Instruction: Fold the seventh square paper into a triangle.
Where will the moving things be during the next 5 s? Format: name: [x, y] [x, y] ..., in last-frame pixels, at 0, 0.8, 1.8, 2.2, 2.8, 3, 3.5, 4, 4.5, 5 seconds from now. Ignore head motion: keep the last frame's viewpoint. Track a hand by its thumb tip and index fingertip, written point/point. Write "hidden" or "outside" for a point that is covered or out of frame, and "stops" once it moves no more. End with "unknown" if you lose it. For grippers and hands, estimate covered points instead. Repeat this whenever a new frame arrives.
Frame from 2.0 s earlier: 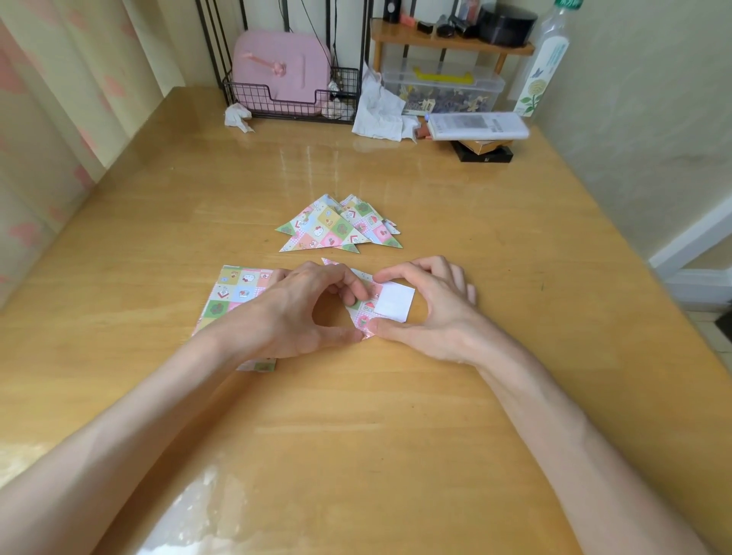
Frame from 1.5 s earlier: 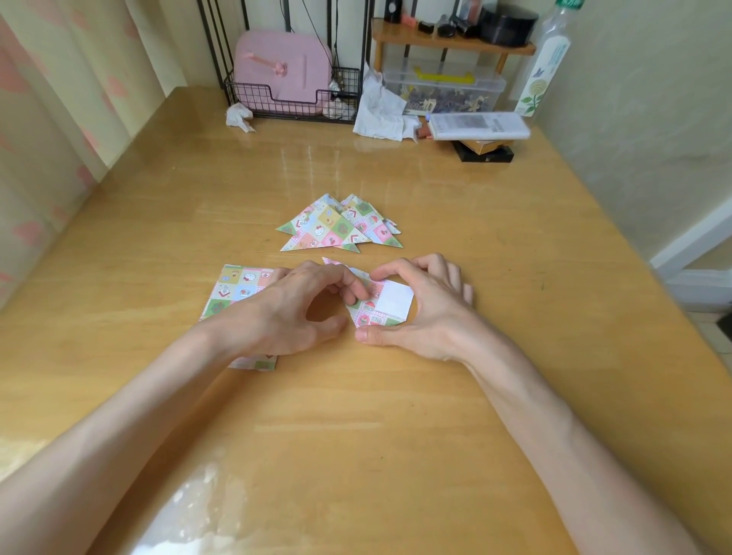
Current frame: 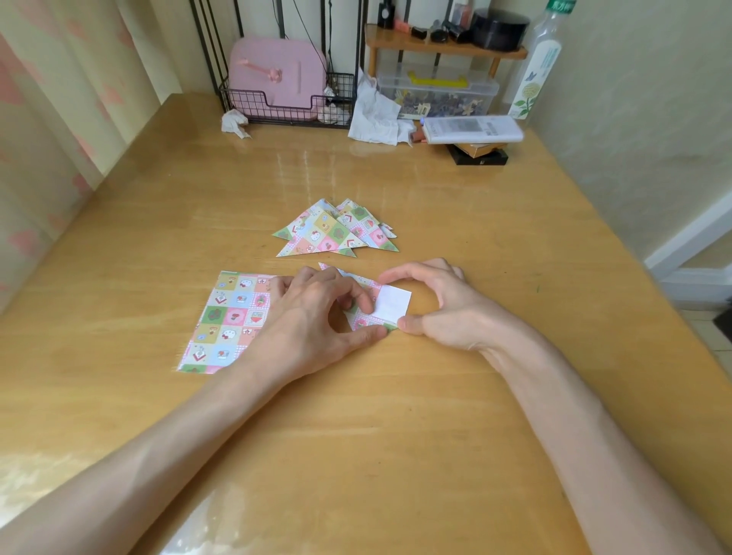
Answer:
patterned origami paper: [371, 303] [370, 303] [371, 301] [371, 305] [370, 301] [365, 298] [359, 306] [355, 292] [362, 287] [365, 286]
left hand: [387, 328]/[366, 309] [372, 328]/[370, 303] [357, 324]/[372, 311] [371, 318]/[372, 312] [377, 332]/[367, 265] [366, 322]/[371, 253] [323, 296]/[354, 246] [326, 296]/[345, 246] [351, 327]/[346, 316] [348, 323]/[333, 319]
right hand: [402, 322]/[375, 279] [379, 324]/[372, 281] [355, 336]/[371, 271] [387, 298]/[385, 263] [380, 292]/[381, 286] [385, 295]/[376, 288] [362, 337]/[371, 294] [384, 329]/[368, 326] [380, 324]/[374, 321] [372, 310]/[374, 317]

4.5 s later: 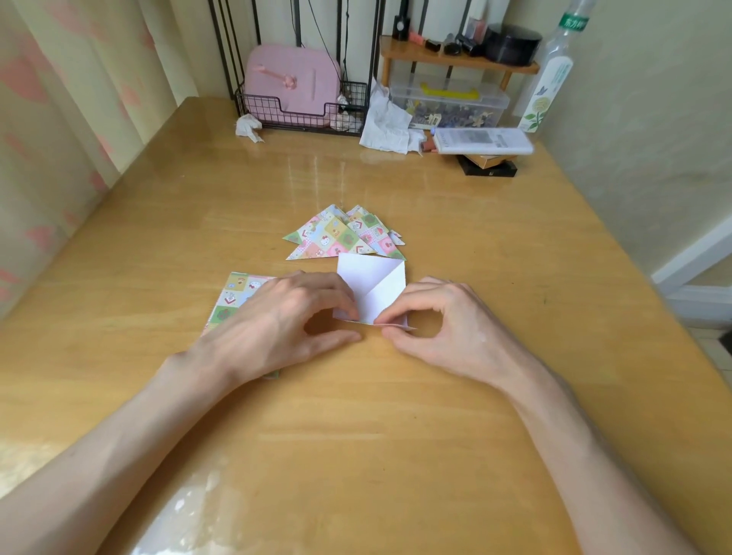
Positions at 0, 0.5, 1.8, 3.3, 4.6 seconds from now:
left hand: [359, 332]/[354, 321] [356, 328]/[341, 323] [353, 303]/[323, 316] [356, 302]/[321, 301] [333, 291]/[319, 283]
right hand: [388, 331]/[381, 327] [381, 316]/[381, 323] [380, 299]/[374, 299] [364, 301]/[378, 301] [361, 303]/[360, 298]

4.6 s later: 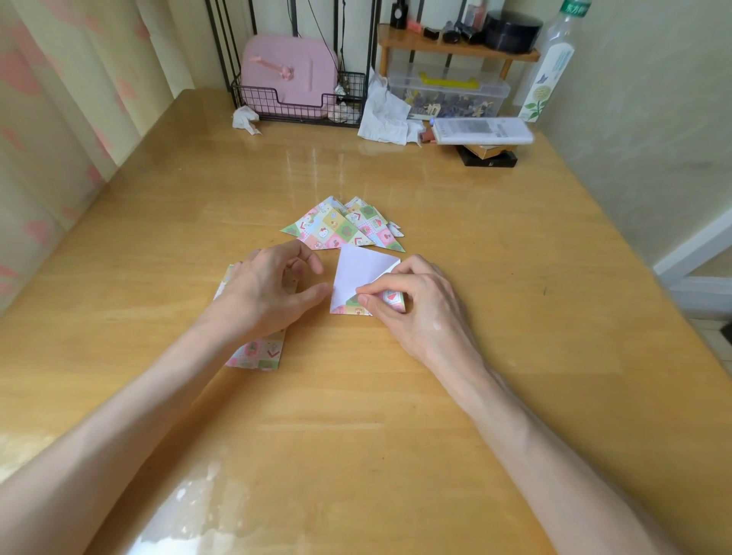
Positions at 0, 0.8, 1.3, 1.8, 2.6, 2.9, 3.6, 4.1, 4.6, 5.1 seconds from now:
left hand: [331, 283]/[317, 275] [352, 302]/[321, 274] [348, 302]/[320, 271] [347, 301]/[319, 271] [346, 301]/[318, 273] [351, 295]/[331, 270] [358, 303]/[329, 268] [351, 302]/[325, 269] [343, 302]/[320, 266] [342, 305]/[317, 267]
right hand: [360, 294]/[359, 290] [351, 297]/[369, 264] [357, 298]/[374, 263] [373, 298]/[392, 245] [382, 296]/[407, 248] [382, 297]/[402, 251] [370, 299]/[397, 248] [363, 308]/[395, 247] [352, 307]/[396, 241] [348, 304]/[389, 238]

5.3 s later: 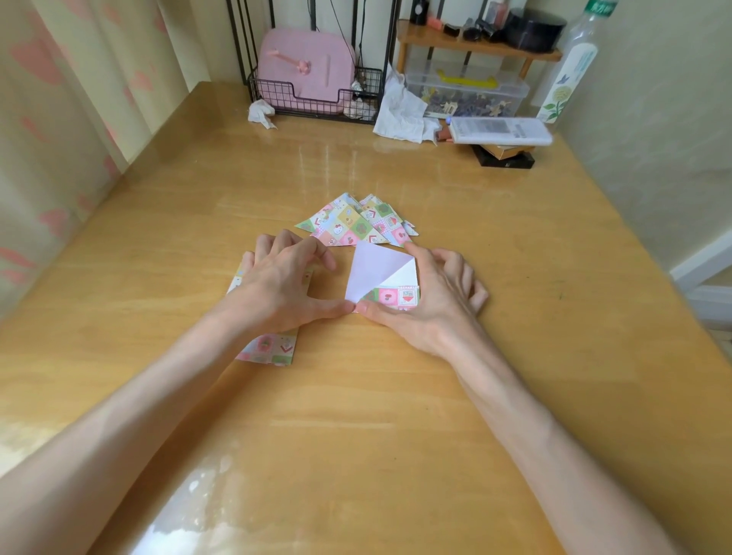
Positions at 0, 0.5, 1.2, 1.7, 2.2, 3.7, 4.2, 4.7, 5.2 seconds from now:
patterned origami paper: [382, 278] [382, 278] [383, 281] [384, 280] [384, 282] [352, 320] [372, 284] [380, 298] [375, 301]
left hand: [355, 302]/[333, 265] [355, 302]/[334, 267] [356, 302]/[337, 267] [378, 307]/[347, 261] [379, 309]/[345, 293] [363, 261]/[377, 258] [386, 319]/[383, 289] [378, 294]/[337, 314] [372, 293]/[330, 312]
right hand: [354, 306]/[404, 237] [356, 304]/[406, 233] [377, 300]/[421, 236] [380, 303]/[420, 242] [391, 308]/[425, 242] [391, 297]/[378, 289] [413, 295]/[405, 296] [401, 298]/[395, 288] [396, 300]/[383, 290]

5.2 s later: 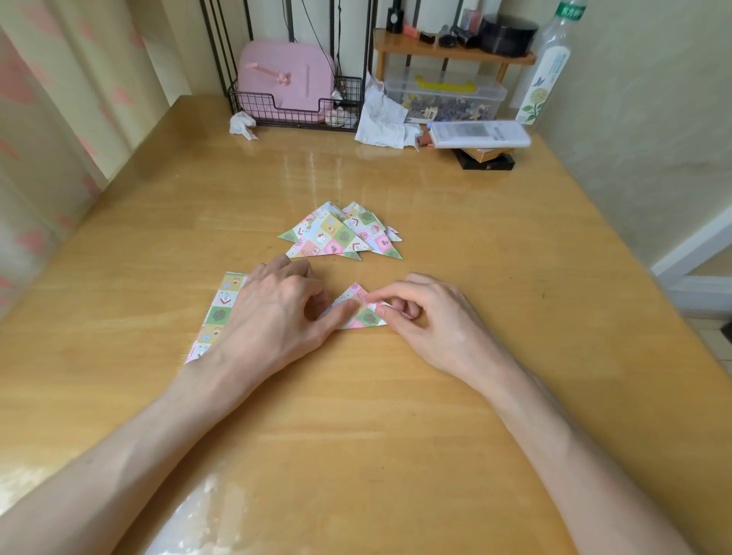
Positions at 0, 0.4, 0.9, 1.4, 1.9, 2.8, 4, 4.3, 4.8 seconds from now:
left hand: [355, 301]/[315, 321] [343, 298]/[307, 322] [346, 299]/[305, 321] [346, 303]/[313, 308] [347, 300]/[364, 285] [369, 306]/[360, 300] [368, 311]/[368, 303] stops
right hand: [380, 307]/[367, 297] [379, 306]/[366, 298] [381, 306]/[365, 297] [381, 306]/[365, 298] [380, 304]/[363, 297] [373, 305]/[368, 300] [382, 305]/[381, 290] [388, 305]/[388, 287] [373, 310]/[388, 290]

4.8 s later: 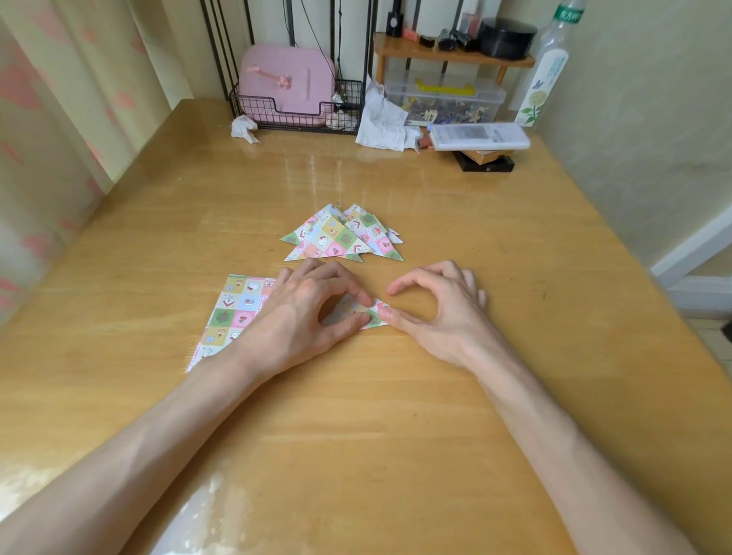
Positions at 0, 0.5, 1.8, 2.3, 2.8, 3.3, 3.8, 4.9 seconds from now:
patterned origami paper: [365, 311] [366, 312] [358, 311] [350, 313] [348, 315] [351, 316] [363, 309] [364, 313]
left hand: [368, 316]/[370, 304] [358, 325]/[371, 305] [332, 337]/[342, 316] [327, 330]/[342, 318] [302, 310]/[338, 317] [303, 321]/[337, 320] [340, 333]/[338, 318] [365, 324]/[371, 301]
right hand: [374, 311]/[389, 291] [357, 318]/[389, 292] [348, 316]/[357, 313] [343, 315]/[352, 314] [325, 323]/[351, 312] [311, 330]/[351, 310] [349, 321]/[375, 267] [371, 313]/[387, 263]

